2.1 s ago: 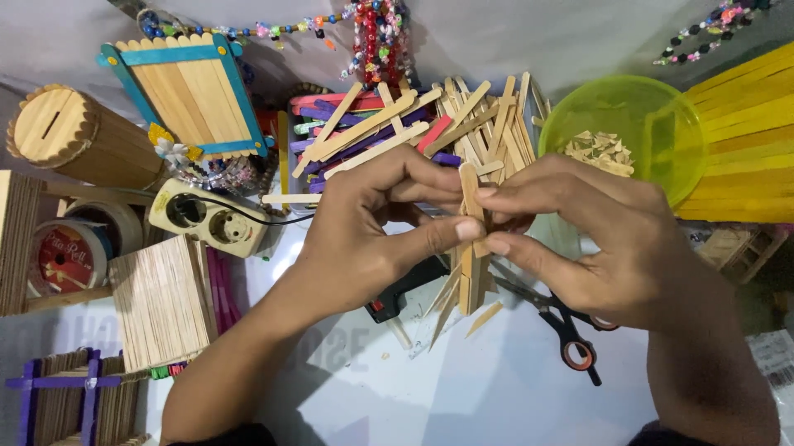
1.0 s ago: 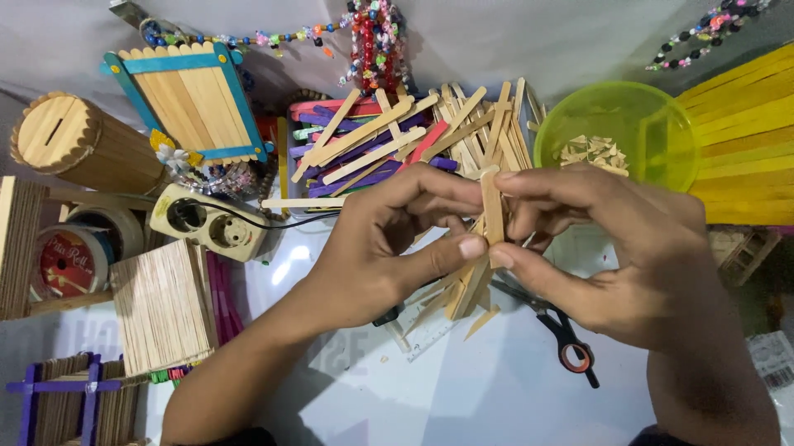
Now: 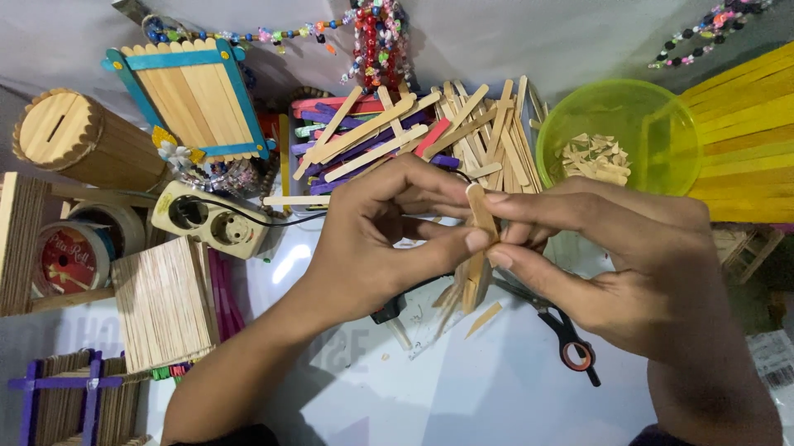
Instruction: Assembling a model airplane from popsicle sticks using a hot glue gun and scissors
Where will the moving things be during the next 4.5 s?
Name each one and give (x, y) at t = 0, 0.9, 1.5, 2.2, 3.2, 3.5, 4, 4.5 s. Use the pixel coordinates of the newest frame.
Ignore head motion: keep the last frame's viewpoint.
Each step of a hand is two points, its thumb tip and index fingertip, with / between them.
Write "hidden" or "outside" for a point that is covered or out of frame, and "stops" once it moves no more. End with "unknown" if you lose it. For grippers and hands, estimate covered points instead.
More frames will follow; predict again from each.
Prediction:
popsicle stick model airplane: (471, 275) (468, 266) (468, 281) (458, 243) (476, 293) (410, 217) (433, 169) (416, 161)
short plain popsicle stick: (481, 217) (490, 219) (494, 226) (483, 228) (511, 303) (522, 353) (507, 342) (488, 304)
left hand: (481, 241)/(468, 202) (483, 237)/(479, 202) (483, 248)/(482, 209) (479, 245)/(430, 223) (501, 319)/(449, 333) (478, 361)/(480, 353) (456, 347)/(482, 335) (441, 303)/(406, 336)
right hand: (488, 254)/(492, 199) (492, 239)/(508, 222) (497, 242)/(509, 222) (492, 244)/(503, 232) (522, 322)/(526, 290) (600, 360)/(550, 346) (645, 361)/(605, 312) (586, 303)/(573, 280)

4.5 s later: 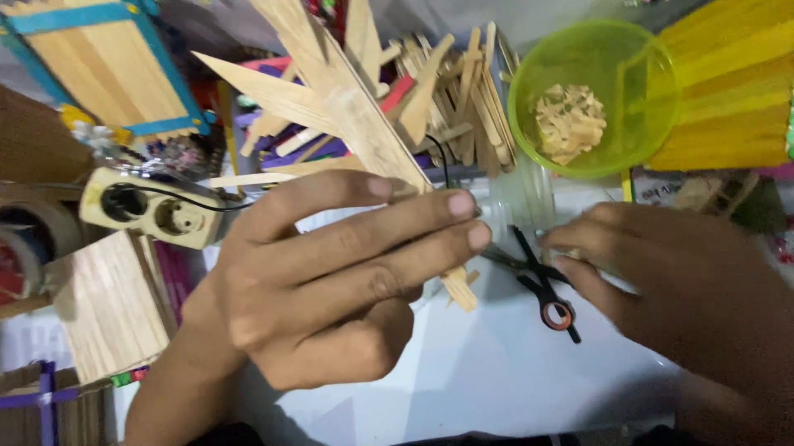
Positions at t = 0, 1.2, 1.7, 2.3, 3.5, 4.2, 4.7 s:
popsicle stick model airplane: (360, 124) (429, 165) (421, 166) (422, 172) (412, 158) (402, 163) (397, 163)
short plain popsicle stick: (458, 287) (507, 333) (501, 334) (503, 338) (496, 310) hidden hidden
black pencil: (545, 284) (579, 333) (607, 348) (679, 385) (642, 359) (626, 365) (626, 367)
left hand: (402, 293)/(368, 331) (467, 340)/(517, 298) (458, 329)/(453, 330) (464, 344)/(496, 312) (459, 315)/(454, 308) (464, 300)/(428, 320) (468, 304)/(433, 321)
right hand: (564, 266)/(550, 243) (541, 265)/(540, 263) (663, 259)/(618, 231) (614, 393)/(594, 359) (574, 372)/(520, 313) (549, 354)/(507, 306) (572, 356)/(515, 309)

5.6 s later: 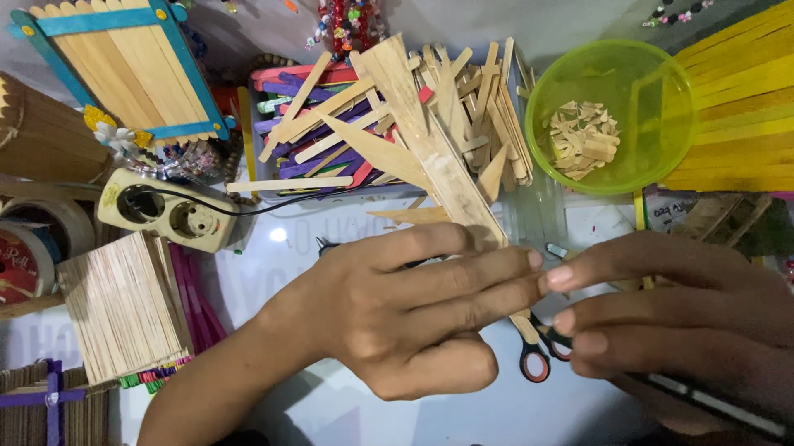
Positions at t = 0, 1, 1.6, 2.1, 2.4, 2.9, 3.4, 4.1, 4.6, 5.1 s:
popsicle stick model airplane: (440, 165) (442, 167) (435, 162) (435, 166) (413, 230) (469, 266) (452, 266) stops
short plain popsicle stick: (525, 327) (521, 321) (517, 323) (520, 340) (376, 219) (467, 218) (474, 209) stops
black pencil: (670, 387) (628, 395) (702, 397) (718, 384) (714, 341) (640, 304) (610, 291) stops
left hand: (490, 336)/(526, 290) (493, 333)/(470, 332) (480, 339)/(527, 284) (480, 352)/(499, 316) (384, 235)/(281, 252) (465, 230)/(366, 223) (456, 228)/(374, 220) (453, 228)/(370, 225) (450, 229)/(371, 229) (458, 229)/(373, 230)
right hand: (605, 380)/(576, 339) (593, 375)/(540, 336) (669, 423)/(605, 358) (652, 390)/(682, 362) (695, 339)/(727, 324) (543, 288)/(549, 265) (528, 274)/(544, 264) (526, 278)/(540, 263) (523, 275)/(542, 265) (517, 278)/(541, 261)

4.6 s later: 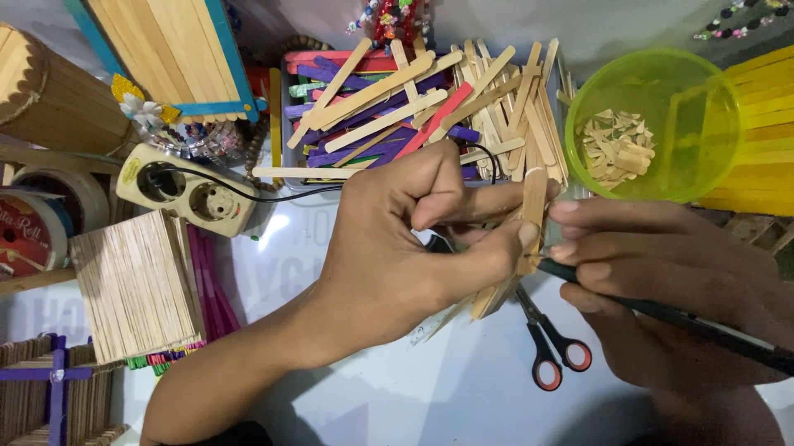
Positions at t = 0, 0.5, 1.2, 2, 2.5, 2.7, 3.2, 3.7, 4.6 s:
popsicle stick model airplane: (504, 278) (506, 277) (511, 279) (527, 275) (547, 269) (560, 269) (563, 264) (564, 268) (562, 270)
short plain popsicle stick: (532, 216) (533, 216) (532, 218) (537, 229) (542, 243) (543, 254) (545, 254) (547, 258) (547, 260)
black pencil: (667, 313) (670, 315) (682, 320) (699, 358) (707, 388) (691, 412) (639, 396) (650, 405) (661, 410)
left hand: (498, 235)/(422, 229) (508, 235)/(423, 230) (506, 238)/(422, 230) (520, 242)/(418, 240) (530, 250)/(424, 250) (534, 262)/(432, 252) (540, 267)/(434, 259) (541, 269)/(434, 263) (539, 270)/(431, 265)
right hand: (566, 287)/(589, 278) (563, 290)/(590, 274) (570, 286)/(592, 278) (565, 327)/(584, 286) (576, 350)/(595, 312) (596, 389)/(593, 325) (563, 357)/(576, 310) (573, 385)/(581, 333) (572, 381)/(589, 340)

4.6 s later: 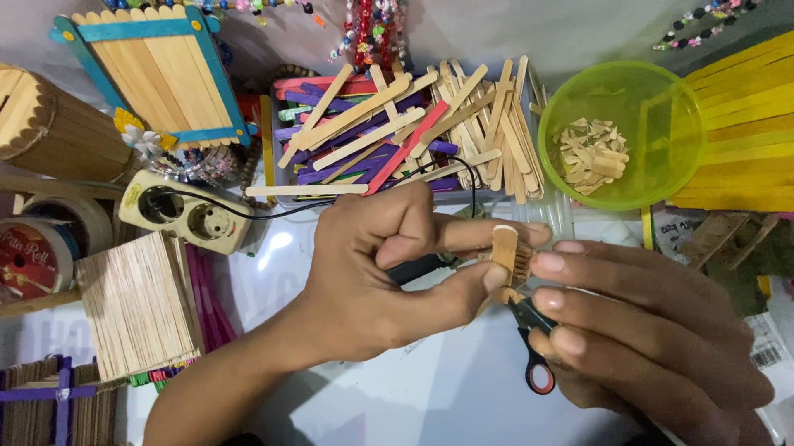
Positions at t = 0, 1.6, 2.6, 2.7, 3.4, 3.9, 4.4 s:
popsicle stick model airplane: (517, 266) (460, 282) (418, 244) (419, 241) (427, 204) (412, 227) (417, 218)
short plain popsicle stick: (504, 258) (490, 224) (447, 173) (441, 163) (437, 212) (469, 231) (471, 228)
black pencil: (602, 387) (751, 266) (555, 272) (555, 272) (555, 272) hidden hidden
black scissors with red-lined handles: (530, 342) (530, 342) (530, 325) (533, 325) (514, 311) (502, 298) (502, 285)
left hand: (501, 268)/(398, 266) (488, 237)/(448, 213) (448, 186)/(448, 159) (444, 172)/(435, 167) (439, 219)/(413, 211) (477, 237)/(447, 233) (487, 236)/(456, 231)
right hand: (541, 371)/(553, 332) (665, 411)/(651, 263) (543, 369)/(535, 330) (552, 368)/(545, 336) (500, 360)/(512, 266) (494, 367)/(487, 281) (501, 367)/(505, 287)

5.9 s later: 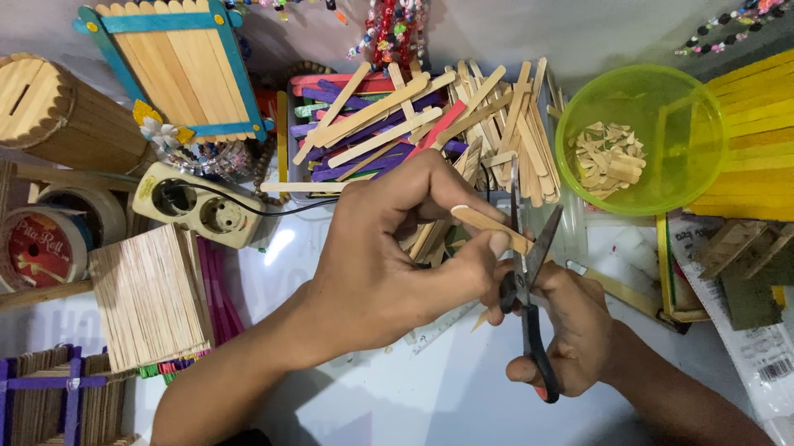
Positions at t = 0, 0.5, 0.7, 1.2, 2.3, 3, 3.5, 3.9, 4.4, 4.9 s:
popsicle stick model airplane: (440, 223) (440, 222) (439, 224) (442, 223) (442, 227) (444, 226) (443, 223) (447, 245) (478, 185) (467, 194)
short plain popsicle stick: (493, 230) (492, 231) (492, 231) (495, 229) (496, 232) (495, 230) (480, 218) (498, 233) (561, 265) (558, 271)
black scissors with red-lined handles: (522, 292) (523, 293) (522, 294) (524, 295) (522, 291) (521, 289) (553, 272) (699, 240) (654, 237) (674, 227)
left hand: (501, 238)/(486, 228) (500, 240)/(485, 230) (498, 242)/(486, 232) (503, 240)/(490, 231) (499, 244)/(485, 235) (514, 238)/(485, 233) (498, 230)/(475, 225) (504, 257)/(489, 244) (542, 268)/(558, 257) (543, 286)/(544, 275)
right hand: (514, 371)/(510, 286) (512, 373)/(509, 286) (513, 376)/(510, 286) (522, 374)/(506, 272) (516, 374)/(506, 282) (510, 367)/(505, 283) (524, 286)/(510, 287) (607, 323)/(651, 221) (562, 282)/(602, 236) (575, 269)/(620, 223)

